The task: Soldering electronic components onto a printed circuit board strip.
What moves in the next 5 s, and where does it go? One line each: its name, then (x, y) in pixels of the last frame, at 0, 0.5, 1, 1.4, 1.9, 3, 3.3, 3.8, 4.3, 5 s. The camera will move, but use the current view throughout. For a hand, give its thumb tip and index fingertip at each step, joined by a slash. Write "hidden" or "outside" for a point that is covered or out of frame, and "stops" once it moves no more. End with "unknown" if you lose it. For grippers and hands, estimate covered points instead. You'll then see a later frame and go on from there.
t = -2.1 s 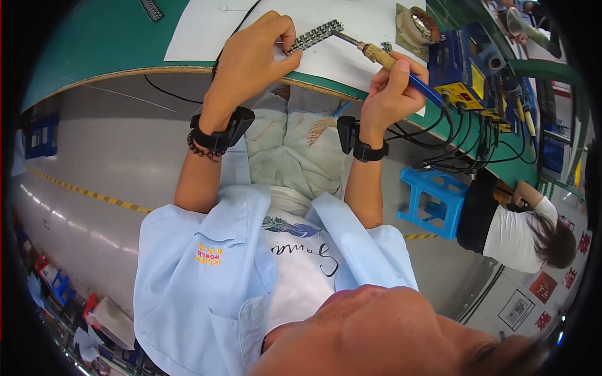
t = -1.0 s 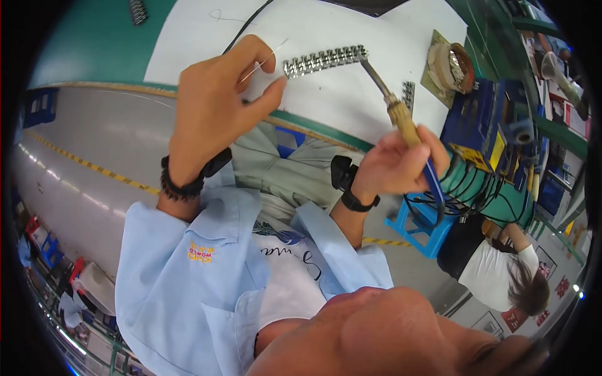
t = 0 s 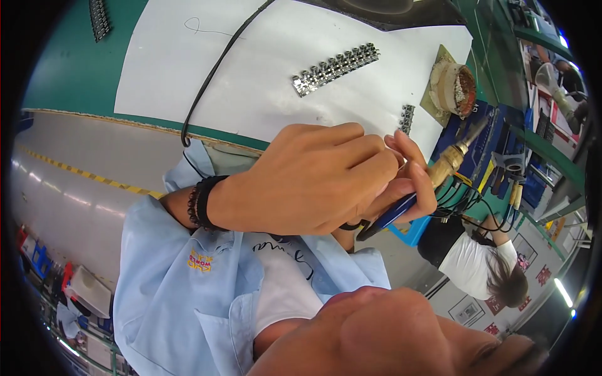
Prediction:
soldering iron with blue handle: (442, 169) (426, 158) (444, 163) (448, 167) (435, 160) (432, 156) (390, 167) (372, 149) (371, 144) (380, 146)
thin solder wire: (400, 164) (341, 145) (282, 85) (281, 92) (310, 126) (255, 85) (268, 96) stops
left hand: (370, 184)/(365, 174) (335, 152)/(327, 145) (293, 100)/(286, 71) (294, 103)/(288, 71) (300, 125)/(296, 126) (260, 83)/(248, 79) (265, 94)/(257, 91) (271, 95)/(263, 95) (269, 97)/(261, 100) (267, 98)/(261, 99)
right hand: (409, 193)/(423, 166) (376, 161)/(383, 151) (411, 176)/(429, 162) (418, 183)/(442, 168) (377, 168)/(406, 158) (396, 194)/(417, 168) (379, 224)/(393, 179) (365, 202)/(382, 146) (364, 200)/(383, 143) (385, 201)/(395, 149)

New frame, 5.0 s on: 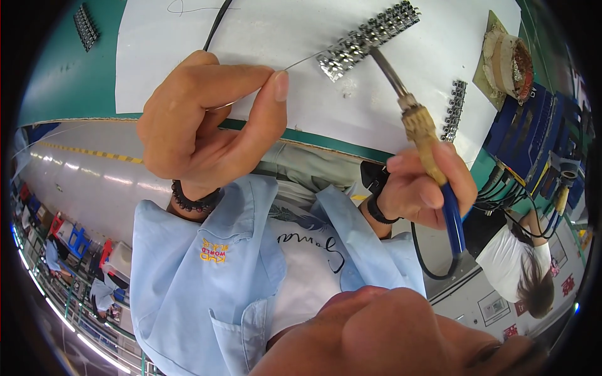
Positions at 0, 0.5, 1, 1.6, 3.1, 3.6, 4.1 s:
soldering iron with blue handle: (423, 134) (419, 147) (418, 135) (415, 130) (402, 140) (401, 138) (414, 143)
thin solder wire: (277, 73) (275, 80) (284, 79) (287, 73) (286, 78) (274, 87) (276, 88)
left hand: (272, 75)/(259, 79) (272, 79)/(259, 80) (278, 78)/(266, 82) (284, 73)/(271, 76) (285, 78)/(270, 85) (286, 77)/(272, 83) (289, 78)/(271, 87)
right hand: (424, 210)/(443, 138) (416, 222)/(435, 154) (421, 203)/(436, 138) (427, 202)/(439, 136) (389, 216)/(413, 132) (392, 208)/(416, 132) (421, 216)/(432, 148)

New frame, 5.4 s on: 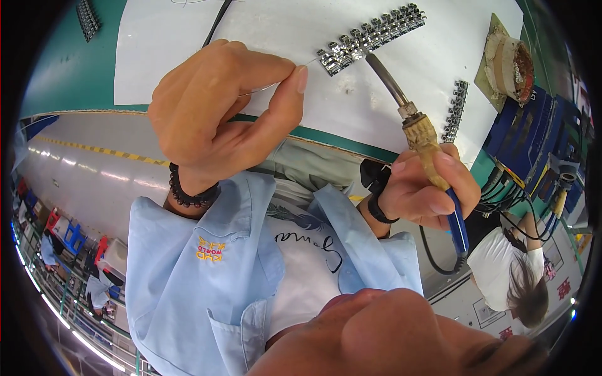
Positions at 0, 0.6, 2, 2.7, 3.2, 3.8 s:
soldering iron with blue handle: (424, 143) (408, 152) (399, 139) (410, 137) (407, 133) (423, 154)
left hand: (289, 74)/(275, 79) (286, 77)/(274, 84) (289, 74)/(275, 79) (297, 66)/(288, 69) (297, 69)/(291, 73) (293, 71)/(285, 77)
right hand: (425, 223)/(435, 150) (411, 230)/(422, 159) (402, 220)/(418, 143) (418, 218)/(426, 145) (424, 210)/(429, 139) (411, 229)/(444, 164)

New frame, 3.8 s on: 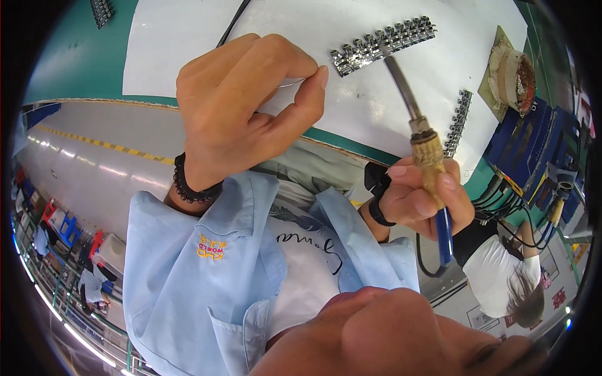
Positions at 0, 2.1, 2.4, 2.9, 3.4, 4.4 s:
circuit board strip with metal components: (383, 44) hidden (385, 64) (388, 64) (395, 66) (396, 67)
soldering iron with blue handle: (429, 160) (426, 142) (432, 149) (458, 156) (523, 164) (513, 262)
thin solder wire: (293, 83) hidden (334, 76) (327, 75) (326, 85) (292, 60)
right hand: (415, 231)/(448, 170) (464, 229)/(447, 148) (477, 221)/(456, 157) (487, 219)/(475, 170) (525, 190)/(528, 174) (511, 292)/(513, 271)

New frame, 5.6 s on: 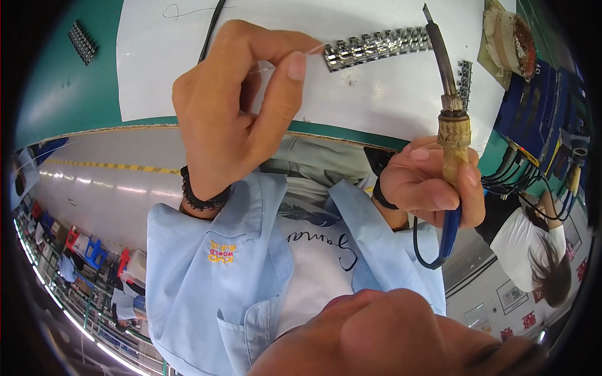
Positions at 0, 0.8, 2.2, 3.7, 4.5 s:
soldering iron with blue handle: (454, 143) (433, 172) (429, 150) (424, 154) (432, 150)
thin solder wire: (292, 59) (337, 100) (340, 90) (337, 89) (335, 83)
left hand: (289, 56)/(282, 62) (316, 112)/(311, 102) (316, 94)/(316, 91) (312, 106)/(314, 92) (319, 90)/(313, 91)
right hand: (444, 203)/(471, 159) (445, 245)/(449, 193) (453, 214)/(451, 159) (448, 215)/(446, 163) (464, 203)/(457, 156)

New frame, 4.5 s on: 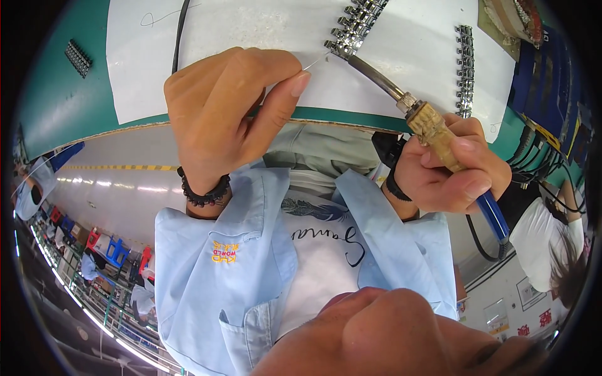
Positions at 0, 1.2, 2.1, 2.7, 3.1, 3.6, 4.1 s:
circuit board strip with metal components: (359, 21) (365, 7) (346, 32) (347, 31) (346, 30) (350, 29) hidden
soldering iron with blue handle: (432, 129) (462, 124) (503, 129) (497, 118) (495, 115) (494, 116) (490, 118)
thin solder wire: (312, 64) (305, 55) (285, 60) (293, 62) (292, 63) (282, 65) hidden
left hand: (298, 73)/(288, 74) (327, 58)/(291, 47) (284, 61)/(292, 15) (287, 56)/(294, 14) (284, 56)/(294, 14) (280, 58)/(285, 16) unknown
right hand: (473, 192)/(462, 135) (495, 195)/(488, 137) (491, 196)/(520, 149) (487, 185)/(511, 143) (486, 188)/(506, 141) (482, 182)/(504, 149) (479, 186)/(501, 143)

